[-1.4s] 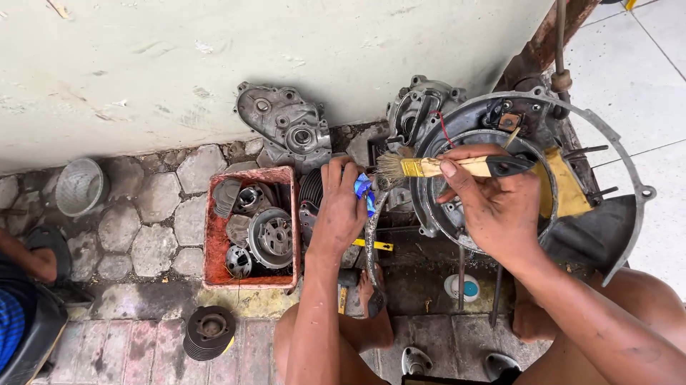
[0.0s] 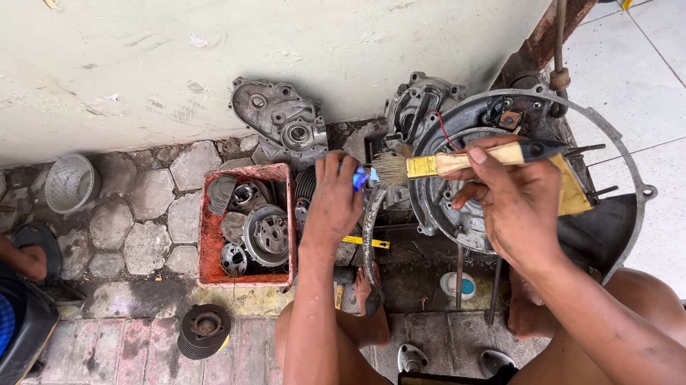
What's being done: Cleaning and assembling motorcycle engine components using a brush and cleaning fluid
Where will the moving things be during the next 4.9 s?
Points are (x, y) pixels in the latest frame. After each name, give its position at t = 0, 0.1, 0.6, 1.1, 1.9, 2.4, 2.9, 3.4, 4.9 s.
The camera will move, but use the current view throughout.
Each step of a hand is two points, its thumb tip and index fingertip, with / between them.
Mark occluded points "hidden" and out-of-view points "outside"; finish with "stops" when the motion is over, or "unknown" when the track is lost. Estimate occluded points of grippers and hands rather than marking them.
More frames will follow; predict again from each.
wooden paintbrush with black handle tip: (467, 161) (482, 167) (506, 175) (487, 182) (460, 224) (451, 220) (464, 224) (462, 211) (453, 228)
blue detergent sachet: (361, 179) (343, 172) (301, 224) (311, 234) (332, 254) stops
left hand: (361, 181)/(360, 170) (343, 181)/(346, 164) (284, 212)/(279, 205) (419, 170)/(416, 157) (415, 172)/(417, 161) (418, 172)/(417, 160) (417, 174)/(419, 160) (416, 171)/(417, 159) (409, 173)/(418, 161)
right hand: (473, 154)/(469, 151) (486, 164)/(481, 158) (491, 171)/(493, 169) (472, 186)/(473, 177) (502, 250)/(447, 226) (489, 256)/(440, 236) (451, 227)/(444, 218) (450, 212)/(443, 208) (437, 230)/(428, 223)

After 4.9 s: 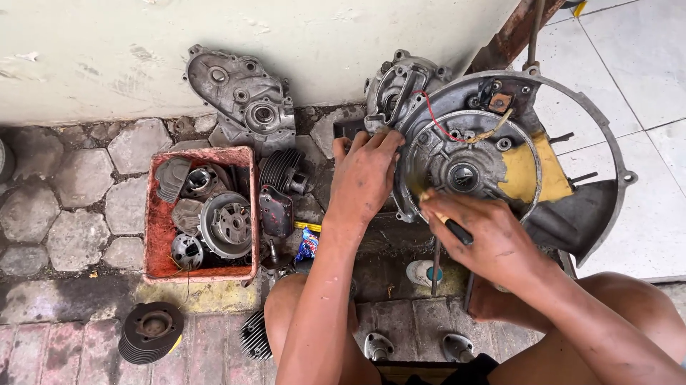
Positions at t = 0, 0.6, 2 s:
wooden paintbrush with black handle tip: (442, 214) (453, 221) (447, 181)
left hand: (393, 157)/(403, 145) (397, 158)/(403, 145) (410, 162)/(403, 149)
right hand: (425, 217)/(416, 209) (437, 215)/(432, 214) (474, 214)/(437, 195)

